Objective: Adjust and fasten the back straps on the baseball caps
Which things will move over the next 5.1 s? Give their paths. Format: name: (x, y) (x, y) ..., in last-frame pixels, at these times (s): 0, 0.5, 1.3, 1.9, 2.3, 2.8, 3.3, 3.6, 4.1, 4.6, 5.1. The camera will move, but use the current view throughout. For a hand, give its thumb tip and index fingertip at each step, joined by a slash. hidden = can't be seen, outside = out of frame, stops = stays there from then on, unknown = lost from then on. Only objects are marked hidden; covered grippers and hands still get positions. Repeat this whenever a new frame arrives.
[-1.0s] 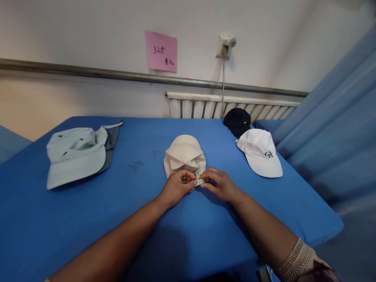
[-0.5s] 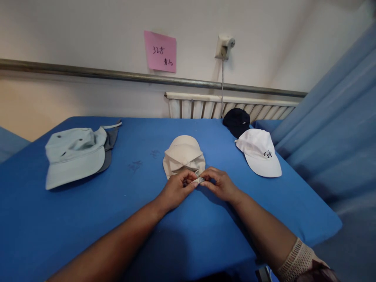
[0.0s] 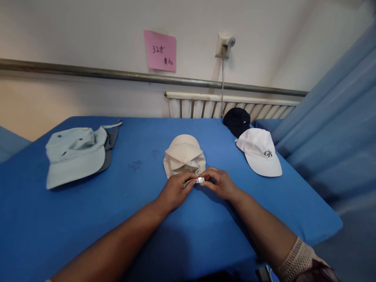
left hand: (195, 182)/(199, 179) (198, 180)/(193, 180) (196, 177)/(195, 176) (197, 177)/(195, 175) (196, 175)/(195, 175) (199, 172)/(197, 170) (199, 173)/(201, 172) (198, 173)/(200, 173) (198, 175)/(200, 175) (197, 180)/(197, 176) (195, 180)/(195, 177)
right hand: (201, 184)/(199, 180) (200, 184)/(200, 180) (205, 176)/(204, 172) (201, 183)/(202, 176) (208, 168)/(207, 168) (212, 165)/(209, 167) (208, 168)/(207, 167) (207, 169)/(206, 167) (205, 172)/(204, 169) (200, 177)/(200, 173) (200, 177)/(201, 174)

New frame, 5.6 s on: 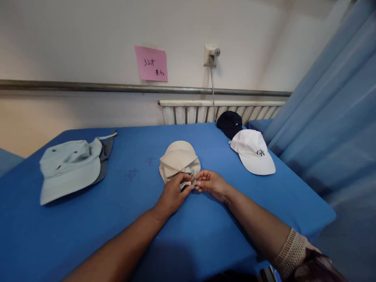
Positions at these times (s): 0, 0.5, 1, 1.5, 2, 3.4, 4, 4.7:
left hand: (191, 185)/(192, 181) (191, 189)/(192, 179) (188, 187)/(191, 183) (191, 191)/(194, 180) (189, 187)/(191, 185) (190, 187)/(192, 187) (190, 187)/(190, 189) (188, 188)/(189, 188)
right hand: (196, 184)/(196, 180) (197, 184)/(197, 181) (195, 190)/(195, 184) (196, 187)/(195, 185) (196, 187)/(196, 185) (195, 189)/(194, 186) stops

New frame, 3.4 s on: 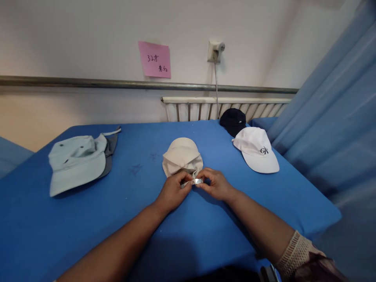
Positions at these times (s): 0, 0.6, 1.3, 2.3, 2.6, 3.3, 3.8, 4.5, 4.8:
left hand: (192, 182)/(194, 183) (192, 183)/(192, 185) (190, 183)/(191, 184) (191, 184)/(191, 183) (192, 190)/(194, 180) (193, 187)/(193, 184) (193, 188)/(192, 184) (188, 188)/(189, 184) (182, 180)/(183, 179)
right hand: (197, 185)/(196, 182) (196, 187)/(194, 183) (196, 187)/(194, 183) (194, 187)/(192, 183) (196, 187)/(194, 181) (198, 183)/(196, 181) (197, 181)/(197, 180) (196, 179)/(196, 179) (201, 169)/(200, 172)

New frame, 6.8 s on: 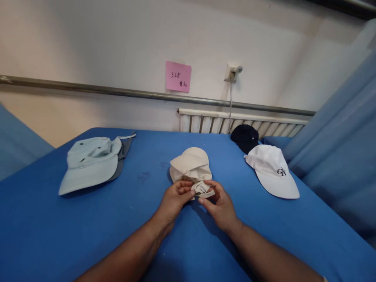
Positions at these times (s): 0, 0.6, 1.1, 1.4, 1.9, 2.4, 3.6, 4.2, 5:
left hand: (197, 191)/(191, 185) (200, 192)/(194, 185) (200, 191)/(195, 185) (201, 191)/(195, 185) (202, 192)/(194, 186) (202, 192)/(195, 186) (198, 190)/(194, 184) (200, 203)/(204, 189) (206, 197)/(205, 198)
right hand: (199, 200)/(204, 183) (201, 196)/(206, 183) (205, 191)/(206, 184) (202, 196)/(206, 185) (201, 197)/(207, 186) (201, 196)/(208, 187) (202, 194)/(206, 192) (206, 192)/(205, 196) (207, 189)/(208, 192)

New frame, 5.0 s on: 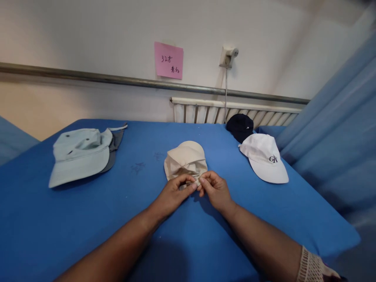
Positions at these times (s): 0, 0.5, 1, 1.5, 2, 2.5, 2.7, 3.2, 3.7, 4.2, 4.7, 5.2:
left hand: (198, 185)/(198, 186) (189, 178)/(188, 179) (193, 180)/(189, 179) (193, 180)/(189, 182) (193, 181)/(191, 182) (193, 178)/(190, 180) (194, 179)/(191, 181) (195, 180)/(191, 185) (196, 183)/(191, 187) (195, 185)/(191, 189) (197, 182)/(191, 188) (196, 178)/(193, 176)
right hand: (199, 177)/(200, 181) (200, 180)/(198, 178) (198, 178)/(200, 178) (204, 174)/(206, 174) (206, 174)/(203, 170) (198, 178)/(200, 182) (197, 182)/(199, 180) (198, 180)/(202, 180) (198, 181)/(202, 182) (198, 183)/(200, 182) (196, 184)/(198, 182) (200, 179)/(203, 180)

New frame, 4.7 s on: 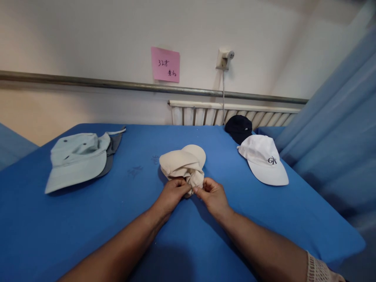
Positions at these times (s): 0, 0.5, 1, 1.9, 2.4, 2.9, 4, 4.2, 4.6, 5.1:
left hand: (193, 187)/(187, 192) (192, 183)/(189, 180) (195, 190)/(194, 184) (192, 188)/(194, 182) (191, 189)/(194, 184) (194, 189)/(193, 183) (193, 191)/(195, 186) stops

